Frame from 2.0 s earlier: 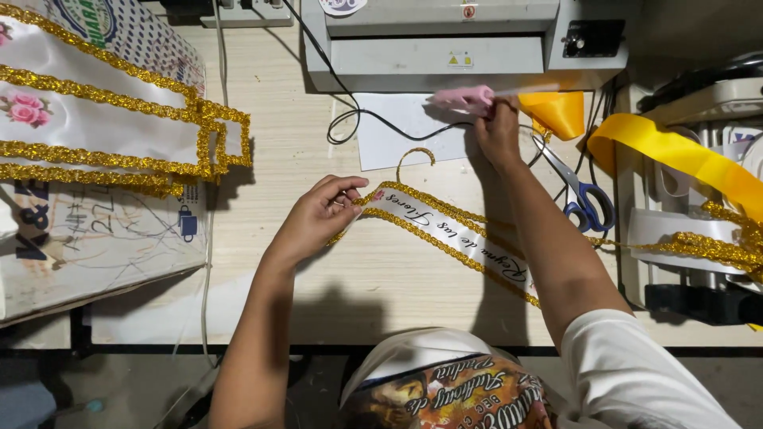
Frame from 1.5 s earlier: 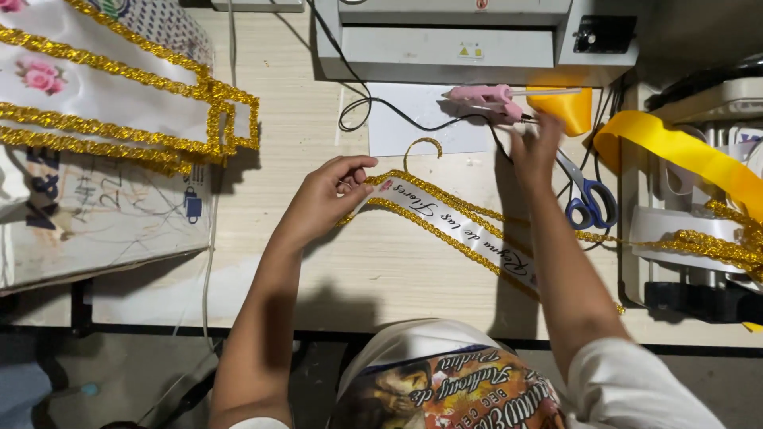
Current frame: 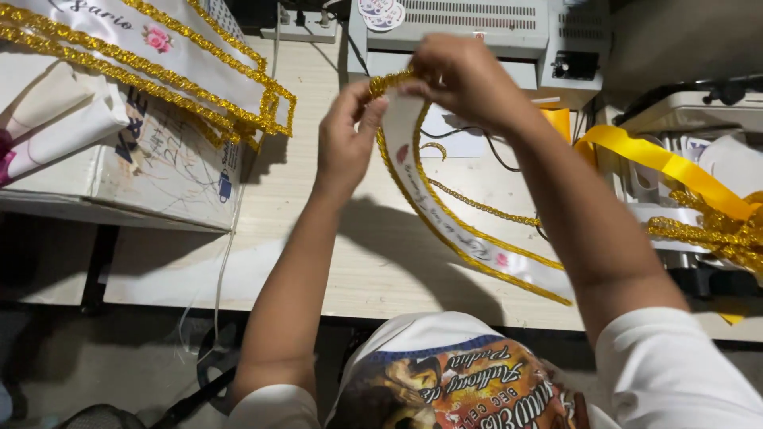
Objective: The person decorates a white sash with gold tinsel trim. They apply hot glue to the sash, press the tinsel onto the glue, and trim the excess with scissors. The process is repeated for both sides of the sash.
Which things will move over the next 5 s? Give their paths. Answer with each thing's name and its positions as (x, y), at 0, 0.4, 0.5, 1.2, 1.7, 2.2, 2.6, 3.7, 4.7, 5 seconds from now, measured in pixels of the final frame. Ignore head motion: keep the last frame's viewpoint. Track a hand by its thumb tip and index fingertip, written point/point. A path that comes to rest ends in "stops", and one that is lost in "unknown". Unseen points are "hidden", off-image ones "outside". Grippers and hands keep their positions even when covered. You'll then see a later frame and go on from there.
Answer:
white lettered sash with gold edging: (432, 214) (439, 99) (471, 96) (496, 226) (490, 239) (476, 238) stops
pink hot glue gun: (481, 113) (481, 113) (481, 113) (481, 113) (481, 113) (481, 113) (481, 113) (438, 117) (323, 178) (319, 180)
long gold tinsel trim strand: (483, 209) (483, 209) (483, 209) (483, 209) (483, 209) (469, 212) (470, 181) (454, 208) (423, 206) (425, 206)
left hand: (385, 107)/(379, 87) (417, 158)/(416, 151) (399, 174)/(402, 167) (349, 204)/(349, 200) (352, 183)/(358, 171) (415, 183)/(422, 178) (435, 191)/(437, 176) (376, 238)/(372, 231) (380, 238)/(377, 227) (382, 237)/(378, 228)
right hand: (403, 89)/(417, 68) (580, 31)/(582, 36) (690, 82)/(693, 88) (697, 240)/(701, 254) (659, 267)/(683, 269) (505, 218)/(496, 205) (465, 184)/(462, 179) (463, 130)/(465, 121) (351, 189)/(357, 183) (348, 192)/(355, 183)

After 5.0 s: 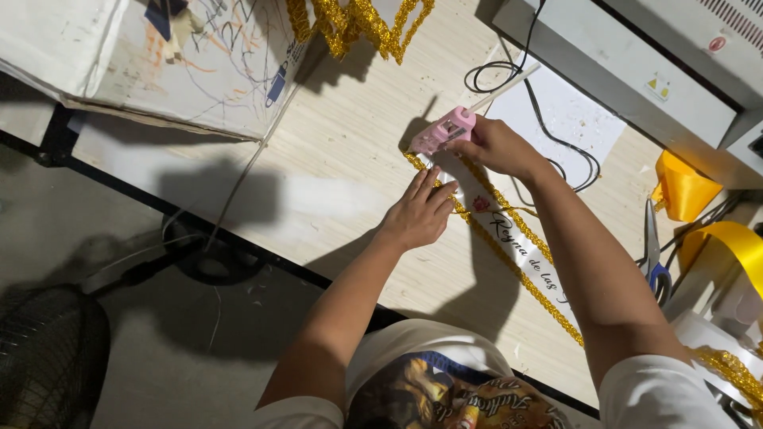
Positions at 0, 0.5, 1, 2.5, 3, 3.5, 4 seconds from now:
pink hot glue gun: (446, 130) (454, 124) (471, 115) (607, 121) (618, 120) stops
long gold tinsel trim strand: (513, 209) (515, 211) (522, 212) (573, 228) (537, 225) (500, 205) (499, 189)
left hand: (446, 213)/(448, 201) (447, 214)/(448, 201) (447, 215)/(449, 201) (446, 215)/(446, 202) (450, 208)/(447, 202) (442, 191)/(437, 170) (460, 179)/(463, 154)
right hand: (449, 148)/(458, 138) (460, 143)/(466, 131) (475, 134)/(488, 125) (590, 139)/(593, 132) (531, 208)/(532, 198) (485, 196)/(482, 188) (473, 177)/(466, 179)

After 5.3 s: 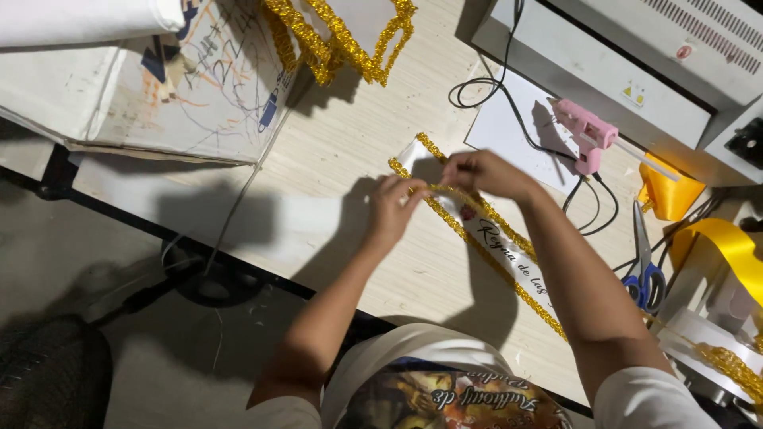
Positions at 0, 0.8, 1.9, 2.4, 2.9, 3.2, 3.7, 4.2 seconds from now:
long gold tinsel trim strand: (459, 189) (423, 123) (424, 140) (426, 139) (426, 141) (557, 231) (505, 179) (506, 180)
left hand: (425, 192)/(421, 185) (385, 147)/(386, 148) (403, 155)/(395, 153) (402, 174)/(403, 162) (404, 176)/(405, 168) (406, 178)/(405, 169) (406, 180)/(406, 171) (412, 183)/(412, 177)
right hand: (448, 186)/(445, 183) (427, 118)/(432, 124) (434, 134)/(442, 129) (435, 134)/(441, 129) (437, 135)/(448, 126) (448, 139)/(458, 122) (428, 156)/(428, 140) (428, 163)/(426, 140)

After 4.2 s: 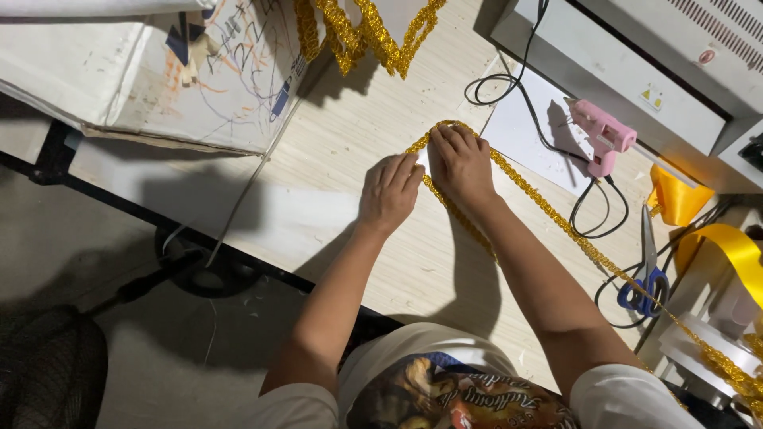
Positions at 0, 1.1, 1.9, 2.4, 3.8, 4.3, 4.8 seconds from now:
left hand: (417, 174)/(417, 167) (418, 178)/(417, 164) (417, 177)/(417, 167) (417, 178)/(418, 168) (418, 178)/(418, 167) (419, 177)/(418, 168) (397, 168)/(402, 157)
right hand: (433, 154)/(433, 130) (425, 172)/(416, 146) (446, 164)/(437, 129) (448, 143)/(438, 123) (435, 163)/(436, 144) (434, 167)/(438, 141) (432, 155)/(432, 138)

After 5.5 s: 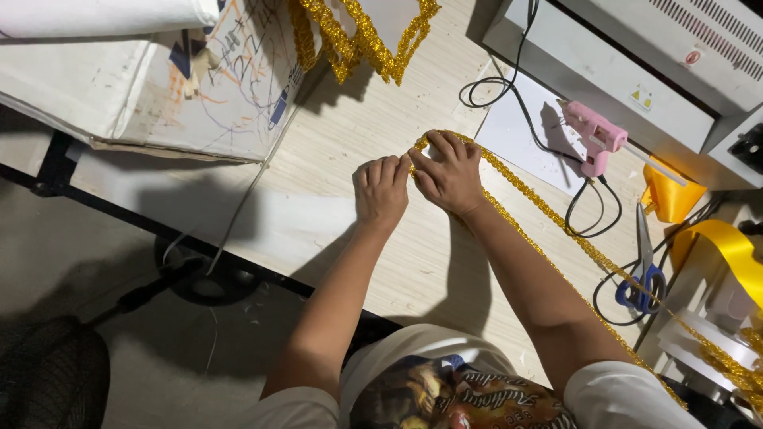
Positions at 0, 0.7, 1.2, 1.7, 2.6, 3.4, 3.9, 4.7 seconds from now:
white lettered sash with gold edging: (534, 265) (534, 265) (534, 265) (534, 265) (534, 265) (639, 339) (735, 373) outside
blue-handled scissors: (645, 263) (645, 263) (645, 263) (645, 263) (645, 263) (645, 263) (645, 263) (600, 251)
long gold tinsel trim strand: (510, 178) (509, 176) (511, 177) (511, 178) (510, 174) (517, 197) (541, 199) (574, 241)
left hand: (403, 169)/(404, 156) (404, 168)/(405, 156) (405, 170)/(406, 156) (402, 173)/(409, 154) (405, 173)/(407, 159) (430, 155)/(426, 135) (445, 153)/(460, 142) (501, 203)/(520, 189)
right hand: (419, 173)/(412, 151) (435, 158)/(436, 135) (439, 150)/(439, 132) (445, 153)/(445, 128) (436, 150)/(440, 128) (444, 162)/(449, 136) (540, 199)/(538, 201) (602, 270)/(607, 266)

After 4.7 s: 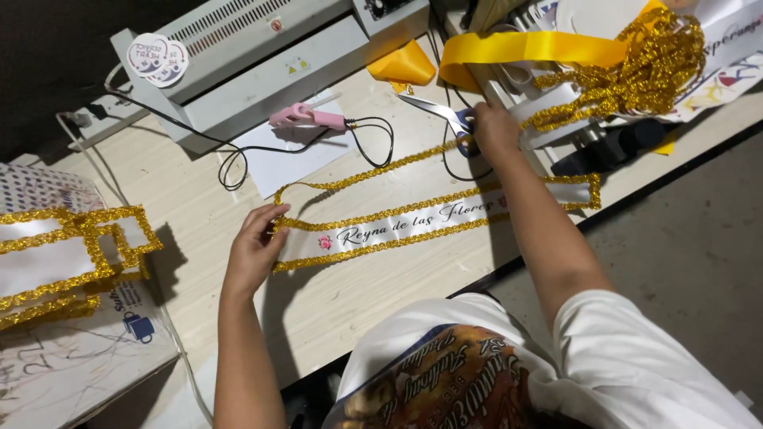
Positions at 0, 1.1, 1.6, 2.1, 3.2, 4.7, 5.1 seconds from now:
white lettered sash with gold edging: (420, 222) (354, 243) (318, 264) (316, 258) (321, 257) (332, 257) (331, 256)
blue-handled scissors: (453, 118) (459, 179) (312, 228) (296, 233) (281, 242) (279, 244) (283, 240)
long gold tinsel trim strand: (376, 173) (328, 184) (302, 204) (284, 211) (292, 209) (294, 215) (292, 216)
left hand: (287, 229)/(288, 206) (242, 242)/(238, 221) (228, 265)/(217, 234) (232, 266)/(222, 232) (242, 264)/(240, 232) (253, 259)/(253, 228) (255, 260)/(251, 226)
right hand: (479, 122)/(478, 115) (468, 200)/(445, 176) (357, 248)/(341, 230) (336, 253)/(315, 239) (327, 260)/(306, 248) (330, 265)/(310, 251) (335, 261)/(313, 243)

